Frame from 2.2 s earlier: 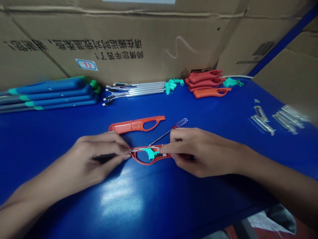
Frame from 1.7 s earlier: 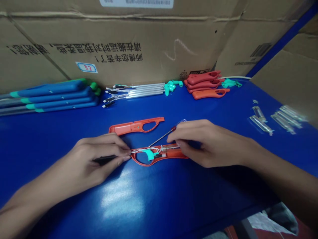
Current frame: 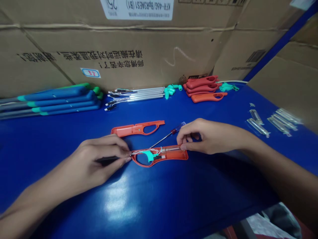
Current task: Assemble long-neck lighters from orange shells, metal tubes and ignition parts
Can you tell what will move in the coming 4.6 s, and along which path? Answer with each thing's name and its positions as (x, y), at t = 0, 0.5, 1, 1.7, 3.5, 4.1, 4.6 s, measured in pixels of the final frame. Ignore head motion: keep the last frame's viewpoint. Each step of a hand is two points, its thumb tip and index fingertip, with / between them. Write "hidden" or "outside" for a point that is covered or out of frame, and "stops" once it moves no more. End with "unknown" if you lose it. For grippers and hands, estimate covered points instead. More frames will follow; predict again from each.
orange shell cover half: (137, 129) (137, 129) (141, 127) (156, 103) (118, 148) (157, 142) (158, 149)
left hand: (129, 159)/(130, 164) (129, 158)/(134, 155) (128, 158)/(132, 156) (129, 158)/(133, 158) unknown
right hand: (181, 148)/(181, 151) (177, 121)/(175, 124) (163, 125)/(158, 123) (178, 109)/(176, 108) (148, 173)/(139, 146) (180, 143)/(176, 138) (181, 152)/(175, 145)

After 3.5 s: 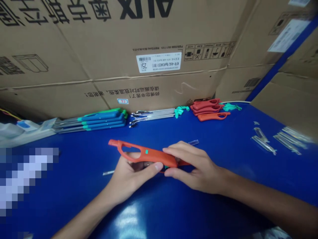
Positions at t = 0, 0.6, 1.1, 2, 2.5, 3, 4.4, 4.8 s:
orange lighter body with metal tube and green trigger: hidden (170, 164) (169, 164) (170, 165) (170, 165) (169, 159) (165, 166) (159, 157)
orange shell cover half: (148, 155) (171, 153) (172, 160) (172, 161) (172, 161) (171, 156) (167, 163) (161, 155)
right hand: (168, 173)/(162, 153) (189, 154)/(186, 150) (191, 162)/(185, 157) (191, 165)/(186, 160) (190, 165)/(188, 162) (186, 159)/(184, 160) (175, 168)/(176, 168) (178, 159)/(177, 153)

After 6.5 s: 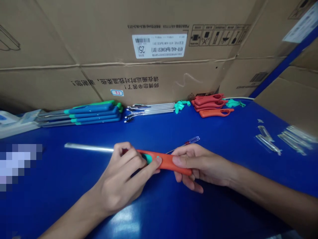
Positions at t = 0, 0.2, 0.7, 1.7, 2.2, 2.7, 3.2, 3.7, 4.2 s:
orange lighter body with metal tube and green trigger: (159, 163) (162, 149) (157, 157) (166, 171) (169, 172) (167, 169) (173, 161) (177, 174) (172, 172)
orange shell cover half: (162, 161) (164, 149) (159, 156) (167, 171) (170, 172) (169, 170) (175, 162) (178, 174) (174, 172)
left hand: (150, 165)/(160, 160) (148, 161)/(151, 153) (137, 137)/(142, 136) (148, 152)/(153, 149) (149, 150)/(154, 148) (146, 144)/(149, 145) (151, 149)/(150, 143) (158, 158)/(157, 152) (152, 152)/(152, 147)
right hand: (171, 159)/(172, 166) (172, 153)/(176, 157) (166, 169)/(171, 163) (157, 191)/(156, 173) (161, 191)/(153, 172) (164, 182)/(159, 153) (171, 170)/(164, 151) (179, 175)/(169, 170) (181, 189)/(159, 168)

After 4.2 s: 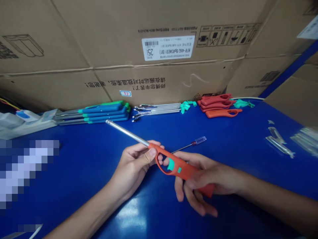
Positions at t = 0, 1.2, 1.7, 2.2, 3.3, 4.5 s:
left hand: (161, 149)/(161, 145) (176, 173)/(170, 152) (176, 176)/(171, 153) (180, 179)/(172, 157) (182, 170)/(172, 154) (159, 142)/(167, 143)
right hand: (190, 185)/(168, 165) (182, 193)/(172, 174) (178, 192)/(167, 171) (178, 192)/(169, 175) (178, 193)/(168, 173) (174, 184)/(156, 161)

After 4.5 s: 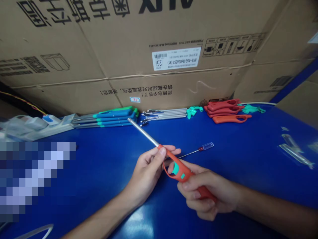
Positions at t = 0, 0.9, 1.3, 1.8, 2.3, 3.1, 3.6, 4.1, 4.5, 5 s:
orange lighter body with metal tube and green trigger: (183, 174) (184, 176) (182, 176) (184, 178) (186, 178) (187, 186) (179, 172) (183, 176) stops
orange shell cover half: (185, 174) (186, 176) (184, 176) (185, 178) (187, 178) (188, 187) (181, 173) (185, 177) stops
left hand: (168, 146)/(175, 147) (170, 147)/(177, 153) (169, 147)/(175, 153) (172, 150)/(176, 156) (173, 150)/(178, 156) (178, 156)/(181, 163) (169, 148)/(170, 152) (168, 148)/(171, 152) (179, 166)/(175, 154) (189, 181)/(175, 159)
right hand: (182, 189)/(164, 165) (177, 189)/(165, 173) (173, 187)/(162, 167) (178, 180)/(171, 178) (182, 184)/(179, 179) (190, 194)/(197, 195) (189, 171)/(179, 170) (185, 188)/(166, 169) (186, 174)/(198, 194) (179, 160)/(187, 189)

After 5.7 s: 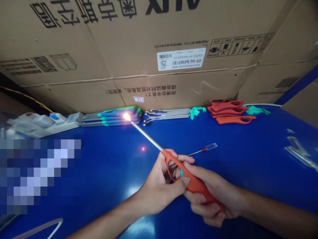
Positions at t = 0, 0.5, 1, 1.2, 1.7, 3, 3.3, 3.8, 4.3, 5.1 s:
orange lighter body with metal tube and green trigger: (188, 178) (187, 177) (190, 179) (190, 179) (186, 172) (151, 166) (152, 160) (154, 161) (155, 162) (156, 165)
orange shell cover half: (190, 179) (189, 178) (192, 180) (192, 180) (187, 172) (151, 165) (152, 159) (154, 160) (155, 161) (156, 164)
small green plastic collar: hidden hidden hidden hidden hidden (228, 111) (221, 128) (214, 135) (213, 140) (213, 142)
left hand: (194, 183)/(179, 162) (193, 181)/(179, 160) (195, 186)/(180, 163) (193, 184)/(179, 163) (181, 160)/(175, 156) (162, 160)/(164, 163) (158, 156)/(162, 157) (159, 157)/(163, 160) (160, 159)/(164, 161) (158, 161)/(166, 162)
right hand: (182, 162)/(199, 198) (182, 162)/(201, 200) (182, 163)/(200, 200) (181, 162)/(201, 201) (182, 169)/(176, 166) (223, 112)/(225, 107) (223, 125)/(221, 125) (214, 134)/(212, 134) (211, 147)/(209, 138) (208, 148)/(208, 145)

